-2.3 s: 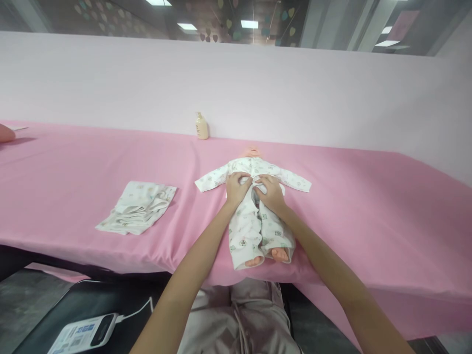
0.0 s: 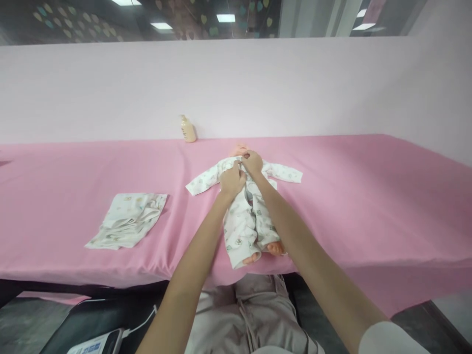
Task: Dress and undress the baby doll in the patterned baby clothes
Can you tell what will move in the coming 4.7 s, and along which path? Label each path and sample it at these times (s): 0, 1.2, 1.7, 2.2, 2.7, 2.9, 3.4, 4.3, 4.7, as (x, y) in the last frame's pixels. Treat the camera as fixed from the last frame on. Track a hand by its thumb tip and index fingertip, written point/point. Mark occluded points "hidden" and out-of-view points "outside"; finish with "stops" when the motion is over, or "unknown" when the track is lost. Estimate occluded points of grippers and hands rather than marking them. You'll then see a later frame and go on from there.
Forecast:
left hand: (240, 171)/(240, 162) (239, 156)/(238, 155) (240, 157)/(239, 158) (239, 157)/(239, 159) (242, 168)/(241, 168) (241, 168)/(240, 169) (237, 169)/(240, 168) (240, 169)/(240, 166) (243, 169)/(239, 167)
right hand: (245, 159)/(242, 157) (247, 157)/(248, 157) (246, 157)/(245, 157) (243, 157)/(242, 156) (247, 166)/(246, 168) (246, 168)/(245, 170) (247, 168)/(246, 169) (243, 168)/(245, 170) (247, 164)/(247, 165)

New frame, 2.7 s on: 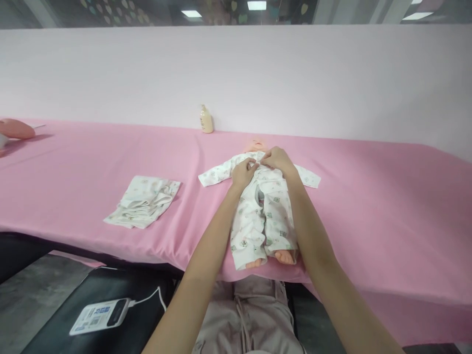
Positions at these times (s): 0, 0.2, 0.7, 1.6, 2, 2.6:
left hand: (258, 165)/(257, 165) (257, 165)/(256, 165) (253, 165)/(255, 165) (256, 166)/(256, 163) (259, 166)/(255, 163) (255, 174)/(253, 178)
right hand: (264, 164)/(262, 165) (262, 165)/(261, 167) (263, 165)/(262, 167) (259, 165)/(261, 167) (264, 161)/(265, 162) (259, 178)/(260, 176)

